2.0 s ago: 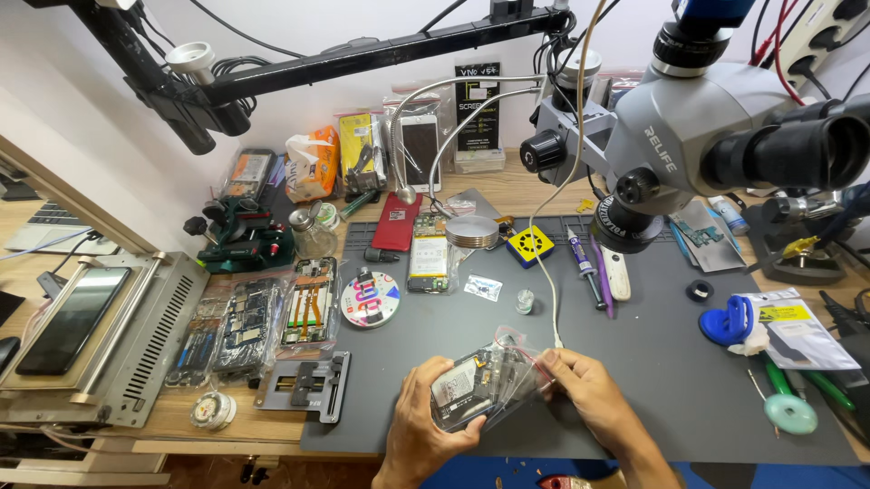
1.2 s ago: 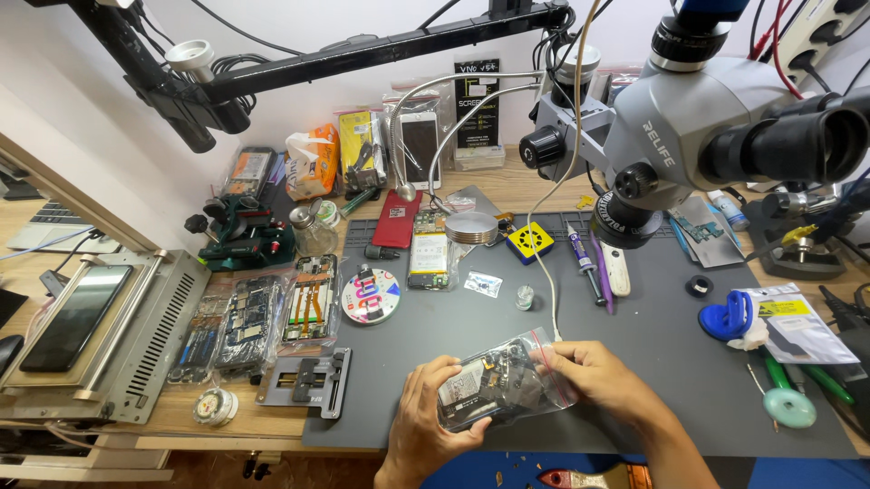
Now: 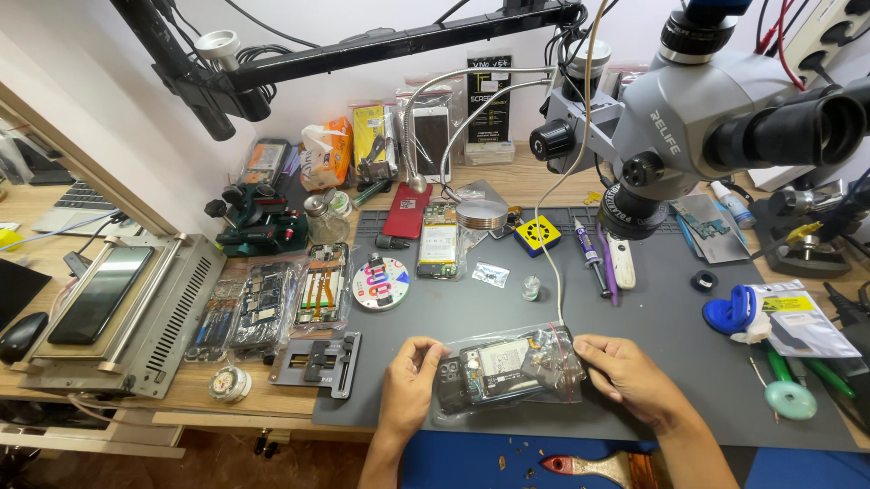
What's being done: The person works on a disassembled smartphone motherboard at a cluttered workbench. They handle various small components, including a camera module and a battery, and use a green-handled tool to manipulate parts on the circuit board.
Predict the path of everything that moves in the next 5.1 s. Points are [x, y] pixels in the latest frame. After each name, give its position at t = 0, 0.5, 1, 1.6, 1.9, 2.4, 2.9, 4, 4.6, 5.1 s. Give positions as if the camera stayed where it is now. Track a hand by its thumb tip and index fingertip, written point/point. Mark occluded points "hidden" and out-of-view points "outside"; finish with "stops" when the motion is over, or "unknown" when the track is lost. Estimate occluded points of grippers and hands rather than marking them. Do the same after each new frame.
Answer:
clear zip bag with black phone back cover: [503, 372] [496, 377] [491, 376] [485, 376] [482, 376] [441, 365] [418, 341] stops
opened smartphone: [515, 365] [539, 355] [549, 356] [563, 355] [573, 355] [577, 353] [546, 372] [534, 380] stops
black motherboard cover plate: [555, 369] [580, 362] [589, 360] [600, 360] [609, 359] [615, 359] [583, 370] [568, 371] [558, 365] [548, 364]
left hand: [438, 348]/[443, 352] [432, 345]/[437, 349] [428, 346]/[436, 346] [439, 360]/[438, 336] [434, 360]/[430, 333] [397, 357]/[388, 331] [480, 379]/[479, 366] [465, 351]/[474, 361] [515, 379]/[515, 369] [518, 376]/[517, 354]
right hand: [576, 344]/[564, 361] [600, 340]/[582, 341] [613, 342]/[596, 344] [627, 342]/[611, 341] [636, 343]/[620, 344] [642, 343]/[627, 341] [606, 345]/[589, 348] [583, 347]/[571, 352] [581, 349]/[577, 354] [559, 372]/[553, 362]

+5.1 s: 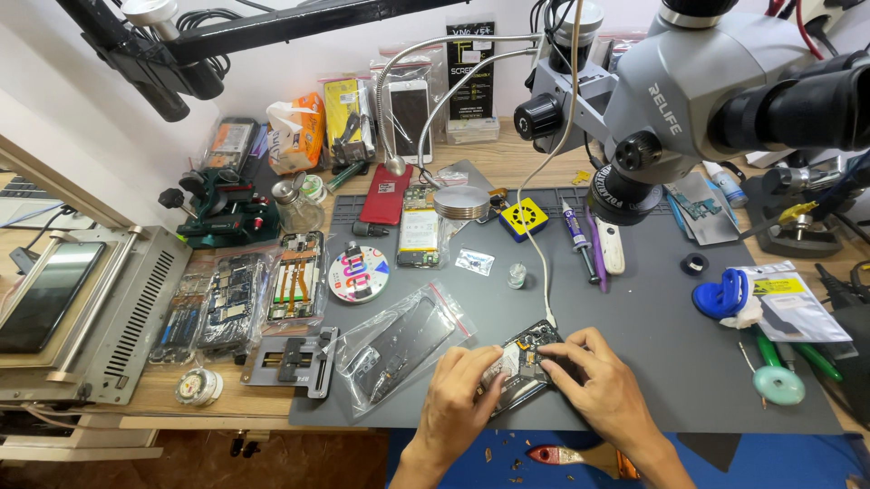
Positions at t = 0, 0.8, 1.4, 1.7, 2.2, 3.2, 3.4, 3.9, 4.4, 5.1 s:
black motherboard cover plate: [534, 359] [532, 354] [547, 340] [560, 339] [575, 336] [585, 335] stops
small clear packet with phone component: [474, 262] [474, 262] [474, 262] [474, 262] [488, 263] [478, 312] [480, 324] [493, 340] [493, 346] [495, 354]
left hand: [502, 374]/[501, 350] [519, 404]/[494, 342] [492, 356]/[478, 327] [475, 285]/[484, 268] [480, 270]/[490, 255] [469, 307]/[479, 310] [464, 330]/[475, 316] [493, 354]/[494, 332] [497, 359]/[490, 329] [479, 351]/[478, 337]
right hand: [546, 365]/[539, 354] [543, 361]/[535, 351] [563, 348]/[558, 339] [580, 349]/[572, 342] [569, 361]/[579, 318] [507, 374]/[509, 368] [517, 361]/[513, 352] [513, 346]/[512, 331] [512, 352]/[511, 336] [527, 380]/[524, 355]

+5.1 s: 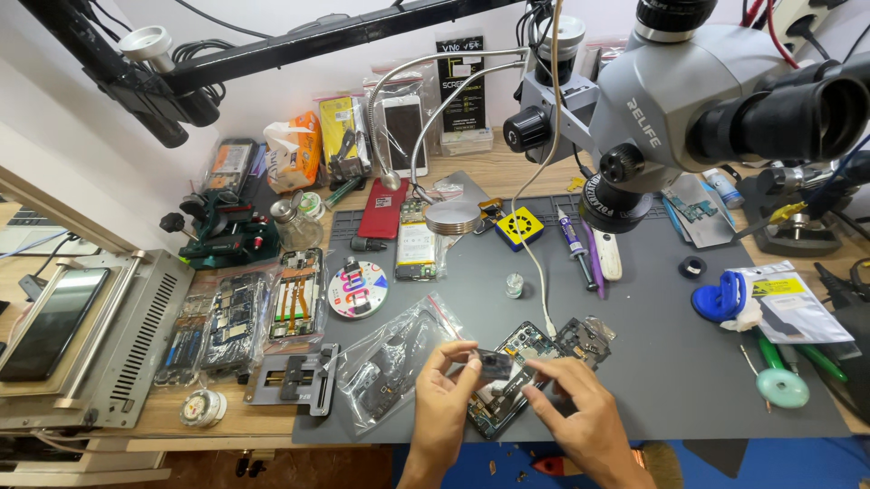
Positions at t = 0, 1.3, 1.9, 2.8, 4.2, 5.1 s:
small clear packet with phone component: [495, 365] [502, 400] [454, 347] [420, 345] [419, 338] [423, 337]
round teal disc tool: [782, 387] hidden [675, 342] stops
left hand: [479, 363]/[478, 348] [492, 393]/[495, 388] [443, 344]/[445, 337] [408, 355]/[414, 330] [416, 354]/[425, 327] [420, 354]/[425, 329]
right hand: [527, 390]/[524, 365] [727, 370]/[753, 348] [689, 348]/[685, 332] [692, 347]/[694, 331] [692, 348]/[693, 331] [690, 349]/[686, 334]

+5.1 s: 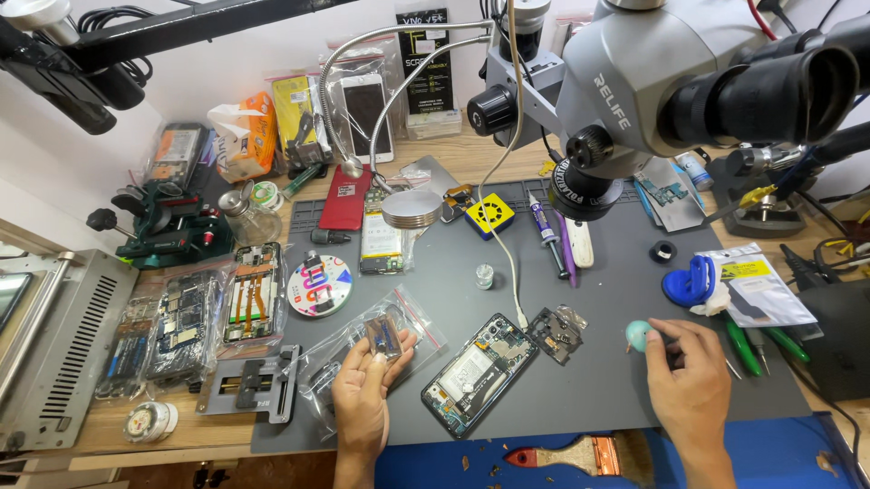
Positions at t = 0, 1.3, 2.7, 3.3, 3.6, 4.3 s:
green-handled cutters: [756, 340] [756, 340] [761, 333] [729, 336] [720, 337] [713, 330]
left hand: [380, 355]/[387, 327] [381, 353]/[385, 325] [395, 353]/[393, 343] [374, 351]/[376, 338] [380, 353]/[381, 341] [393, 356]/[395, 345]
right hand: [656, 338]/[652, 323] [656, 338]/[651, 324] [751, 365]/[757, 347] [736, 361]/[746, 346] [730, 342]/[747, 334] [737, 333]/[739, 324]

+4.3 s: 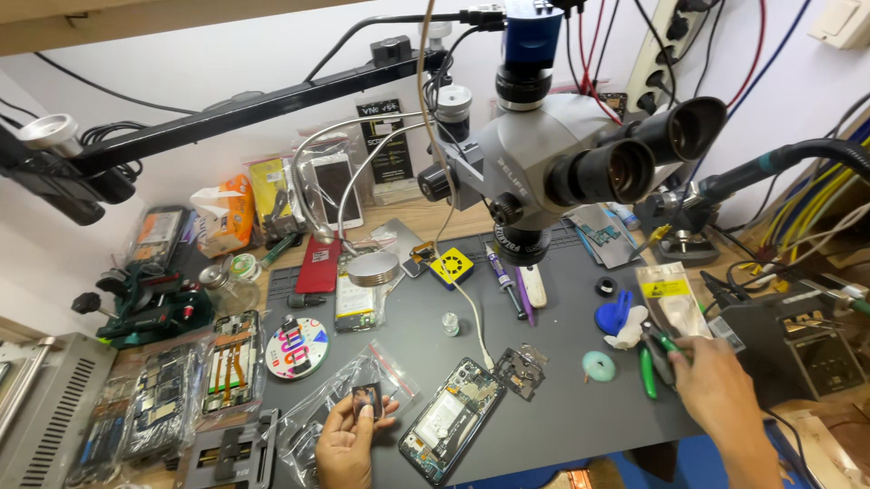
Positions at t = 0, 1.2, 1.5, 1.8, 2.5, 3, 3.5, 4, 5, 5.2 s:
small clear packet with phone component: [367, 401] [428, 405] [438, 417] [439, 422] [440, 425] [436, 413] [465, 417] [462, 417] [454, 423] [455, 425]
green-handled cutters: [657, 355] [523, 412] [500, 430] [494, 433] [499, 440] [620, 369] [643, 377] stops
left hand: [368, 409]/[370, 399] [438, 408]/[440, 399] [452, 421]/[453, 411] [457, 421]/[454, 412] [463, 423]/[457, 392] [447, 408]/[447, 384] [484, 420]/[485, 393] [482, 425]/[476, 383] [477, 425]/[475, 394] [473, 425]/[476, 396]
right hand: [676, 355]/[678, 347] [524, 427]/[497, 381] [491, 443]/[475, 411] [485, 442]/[472, 412] [487, 444]/[483, 427] [606, 372]/[625, 338] [496, 425]/[490, 422] [491, 426]/[484, 424] [479, 438]/[476, 429] [481, 434]/[472, 427]

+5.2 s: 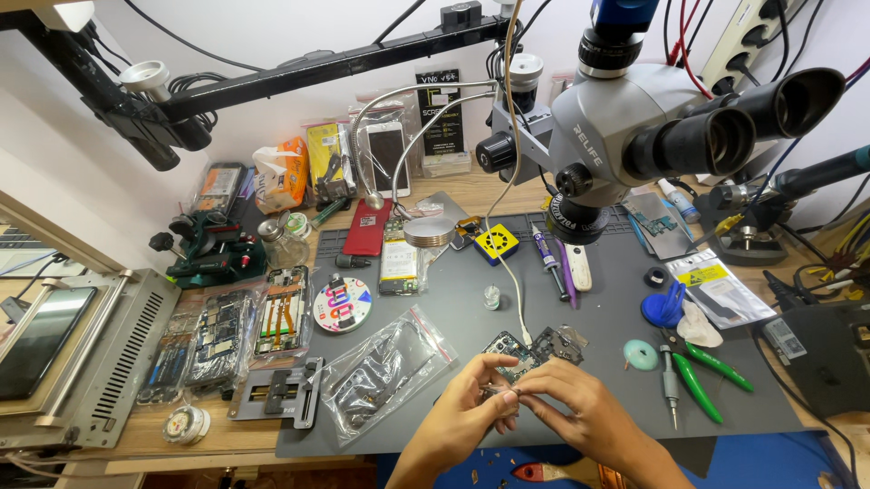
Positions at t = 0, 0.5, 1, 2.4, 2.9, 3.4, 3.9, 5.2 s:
small clear packet with phone component: [498, 390] [496, 386] [511, 384] [511, 374] [510, 376] [507, 378] [502, 379] [525, 379]
left hand: [516, 392]/[519, 366] [515, 394]/[505, 356] [496, 386]/[502, 395] [501, 384]/[503, 361] [501, 381]/[505, 389] [497, 381]/[507, 380] [497, 380]/[494, 387] [518, 384]/[516, 392]
right hand: [524, 401]/[516, 393] [526, 395]/[524, 386] [535, 376]/[525, 367] [525, 379]/[520, 375] [516, 391]/[516, 357] [520, 386]/[513, 365] [515, 398]/[517, 365] [542, 390]/[544, 370]

